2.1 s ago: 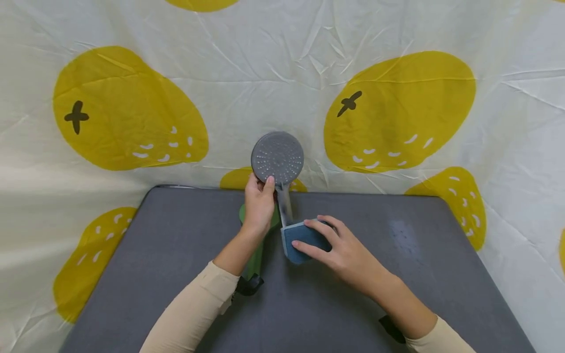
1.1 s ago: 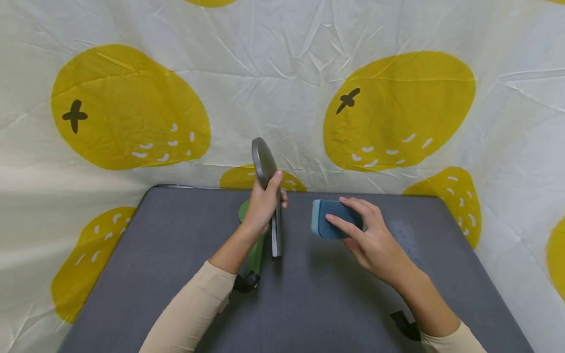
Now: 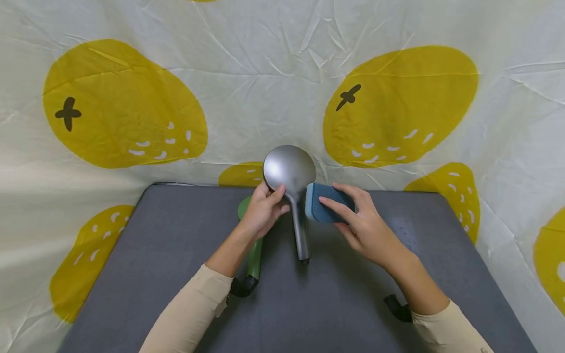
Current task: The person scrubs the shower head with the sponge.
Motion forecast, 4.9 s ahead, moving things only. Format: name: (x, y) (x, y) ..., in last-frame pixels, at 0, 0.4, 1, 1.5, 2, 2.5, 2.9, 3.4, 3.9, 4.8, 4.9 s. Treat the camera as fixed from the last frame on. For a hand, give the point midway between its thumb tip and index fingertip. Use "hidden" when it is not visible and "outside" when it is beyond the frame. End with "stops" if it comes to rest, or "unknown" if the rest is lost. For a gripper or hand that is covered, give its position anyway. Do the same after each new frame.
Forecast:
silver-gray shower head: (291, 184) (290, 183) (284, 182) (289, 183) (287, 182) (284, 183) (283, 183) (281, 178) (276, 173) stops
blue sponge: (328, 203) (313, 183) (300, 247) (307, 222) (301, 207) (296, 249) (301, 224) (302, 201) (315, 231) (311, 213) (313, 220)
left hand: (290, 177) (293, 178) (280, 174) (286, 175) (287, 179) (283, 176) (283, 177) (279, 176) (271, 169) (270, 166) (267, 165)
right hand: (331, 212) (318, 193) (309, 254) (312, 229) (307, 215) (305, 259) (306, 231) (310, 209) (322, 228) (320, 214) (321, 223)

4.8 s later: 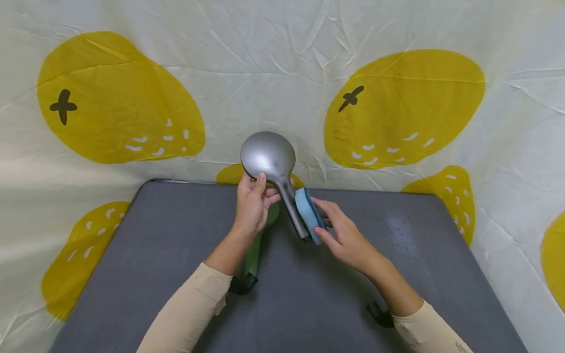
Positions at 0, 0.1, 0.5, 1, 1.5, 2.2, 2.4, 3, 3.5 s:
silver-gray shower head: (275, 170) (273, 170) (269, 169) (263, 169) (272, 167) (281, 176) (284, 178) (303, 200) (310, 214)
blue sponge: (310, 215) (312, 222) (315, 239) (302, 238) (321, 228) (312, 245) (323, 237) (342, 227) (343, 226)
left hand: (269, 165) (266, 165) (262, 162) (256, 164) (265, 162) (275, 171) (280, 174) (300, 197) (309, 209)
right hand: (319, 216) (320, 225) (319, 248) (309, 245) (326, 236) (318, 254) (330, 247) (348, 236) (350, 236)

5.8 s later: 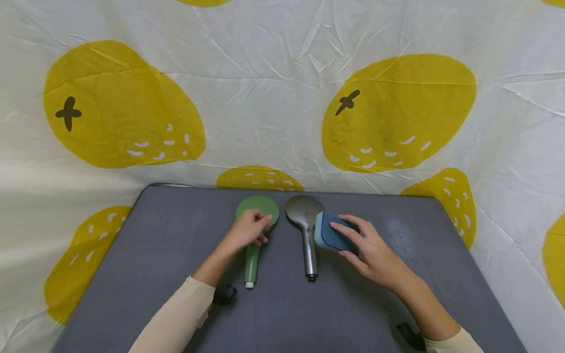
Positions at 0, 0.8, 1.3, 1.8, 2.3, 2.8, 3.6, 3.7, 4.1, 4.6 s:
blue sponge: (334, 231) (332, 232) (333, 234) (332, 234) (330, 231) (326, 220) (298, 208) (297, 206) (305, 174) (321, 155)
green shower head: (258, 224) (258, 224) (257, 224) (260, 222) (260, 214) (270, 196) (299, 183) (300, 181) (302, 199) (306, 194)
left hand: (277, 222) (259, 240) (262, 243) (269, 239) (270, 232) (280, 221) (305, 220) stops
right hand: (341, 241) (338, 240) (340, 242) (341, 241) (338, 238) (329, 229) (303, 218) (302, 215) (309, 184) (321, 165)

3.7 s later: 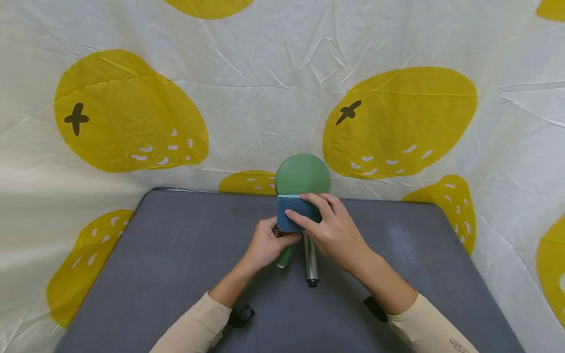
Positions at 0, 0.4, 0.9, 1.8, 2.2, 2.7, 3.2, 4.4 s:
blue sponge: (298, 214) (306, 183) (322, 164) (317, 187) (330, 164) (303, 208) (313, 189) (306, 206)
green shower head: (301, 189) (302, 207) (306, 202) (301, 205) (302, 202) (289, 192) (288, 199) (284, 196)
right hand: (302, 223) (309, 193) (322, 174) (319, 198) (332, 171) (305, 220) (314, 199) (312, 214)

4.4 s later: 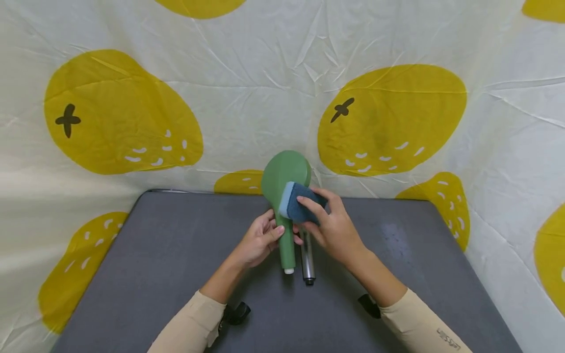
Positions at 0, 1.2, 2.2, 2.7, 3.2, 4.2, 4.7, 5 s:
blue sponge: (301, 203) (317, 177) (309, 170) (305, 177) (293, 209) (300, 210) (308, 206) (325, 174)
green shower head: (280, 193) (287, 194) (299, 206) (297, 203) (296, 188) (289, 188) (284, 199) (290, 203)
left hand: (295, 219) (288, 213) (305, 226) (302, 222) (297, 223) (295, 220) (298, 228) (301, 232)
right hand: (308, 211) (322, 187) (311, 179) (308, 185) (297, 217) (301, 220) (314, 213) (330, 183)

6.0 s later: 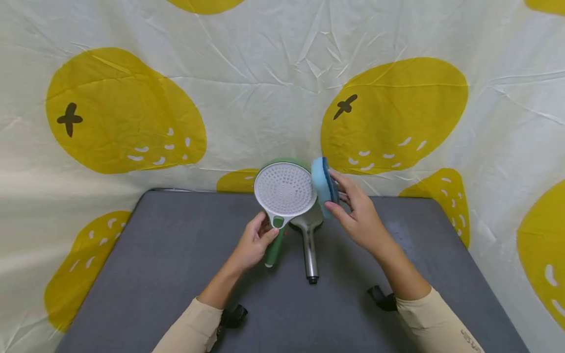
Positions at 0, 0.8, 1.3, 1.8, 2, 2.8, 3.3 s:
blue sponge: (324, 184) (336, 176) (336, 182) (304, 206) (324, 189) (292, 212) (318, 183)
green shower head: (282, 203) (294, 204) (300, 210) (280, 224) (293, 212) (309, 193) (289, 206)
right hand: (333, 189) (345, 186) (339, 193) (311, 216) (326, 201) (299, 222) (322, 194)

